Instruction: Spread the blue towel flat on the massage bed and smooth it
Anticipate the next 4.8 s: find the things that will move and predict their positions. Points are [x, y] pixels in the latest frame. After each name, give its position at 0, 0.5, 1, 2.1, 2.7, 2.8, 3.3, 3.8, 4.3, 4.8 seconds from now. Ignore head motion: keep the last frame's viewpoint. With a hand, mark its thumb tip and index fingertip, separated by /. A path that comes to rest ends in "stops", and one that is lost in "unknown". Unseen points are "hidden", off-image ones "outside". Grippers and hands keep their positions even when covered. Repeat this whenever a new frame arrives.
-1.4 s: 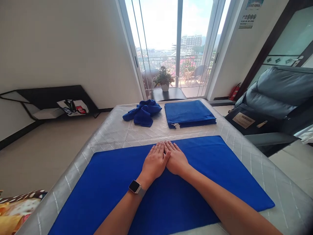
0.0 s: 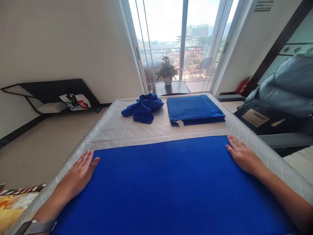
large blue towel: [164, 186] [164, 182] [162, 179] [165, 179] [166, 177] [164, 178] [165, 175] [165, 178] [167, 172] [169, 174]
right hand: [227, 146]/[227, 136] [229, 149]/[227, 137] [229, 149]/[226, 137] [165, 158]/[163, 145] [164, 156]/[164, 143] [164, 155]/[165, 143] [193, 147]/[194, 136] [219, 140]/[220, 132] unknown

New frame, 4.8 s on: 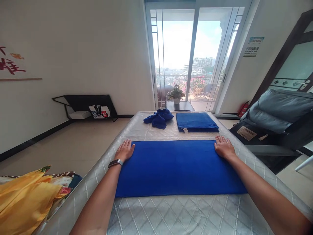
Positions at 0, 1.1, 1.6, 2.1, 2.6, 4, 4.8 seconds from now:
left hand: [134, 145]/[130, 140] [133, 145]/[130, 140] [145, 138]/[143, 135] [166, 147]/[164, 141] [134, 146]/[130, 141] [130, 157]/[128, 151] [163, 161]/[161, 150]
right hand: [214, 143]/[215, 137] [210, 146]/[211, 141] [211, 146]/[213, 140] [211, 146]/[213, 140] [211, 146]/[213, 140] [214, 154]/[216, 147] [189, 158]/[188, 148]

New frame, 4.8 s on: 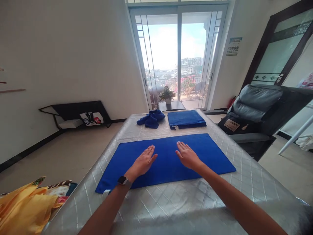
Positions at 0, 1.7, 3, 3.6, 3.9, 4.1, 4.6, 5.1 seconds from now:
right hand: [178, 151]/[178, 143] [205, 155]/[205, 147] [221, 167]/[219, 157] [221, 168]/[218, 157] [222, 168]/[219, 157] [221, 167]/[219, 157] [219, 165]/[218, 156] [169, 165]/[169, 156]

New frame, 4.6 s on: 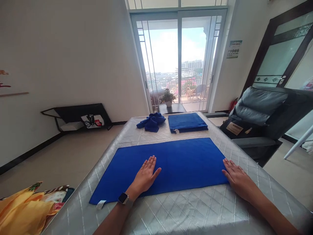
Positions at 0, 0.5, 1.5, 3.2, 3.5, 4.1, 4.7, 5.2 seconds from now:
left hand: [160, 170]/[157, 158] [172, 180]/[169, 165] unknown
right hand: [223, 172]/[221, 162] [169, 172]/[169, 162] [218, 169]/[217, 158] [216, 164]/[218, 155] [175, 159]/[176, 151] [171, 159]/[175, 151] [209, 153]/[212, 147] [210, 154]/[211, 147]

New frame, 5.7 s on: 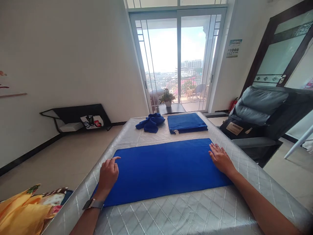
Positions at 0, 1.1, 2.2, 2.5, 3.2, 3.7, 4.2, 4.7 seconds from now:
left hand: [114, 163]/[119, 158] [158, 156]/[153, 149] [143, 155]/[142, 149] [168, 148]/[165, 143] [125, 154]/[121, 149] stops
right hand: [211, 152]/[210, 145] [174, 153]/[176, 146] [186, 149]/[186, 142] [165, 150]/[165, 144] [204, 144]/[205, 139] [204, 144]/[205, 139] [205, 144]/[206, 138] [169, 147]/[170, 142]

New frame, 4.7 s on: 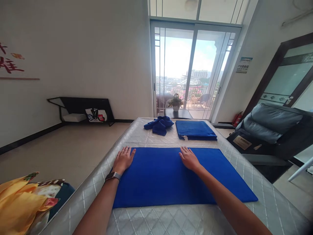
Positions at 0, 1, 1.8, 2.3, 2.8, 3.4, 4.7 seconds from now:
left hand: [134, 151]/[130, 148] [135, 152]/[129, 148] [150, 152]/[148, 147] [136, 151]/[131, 146] [136, 151]/[131, 146] [135, 151]/[131, 147] [148, 170]/[147, 160]
right hand: [179, 153]/[180, 148] [210, 154]/[211, 149] [210, 154]/[211, 149] [211, 154]/[211, 148] [180, 153]/[180, 147] [209, 154]/[210, 149] [202, 168]/[203, 159]

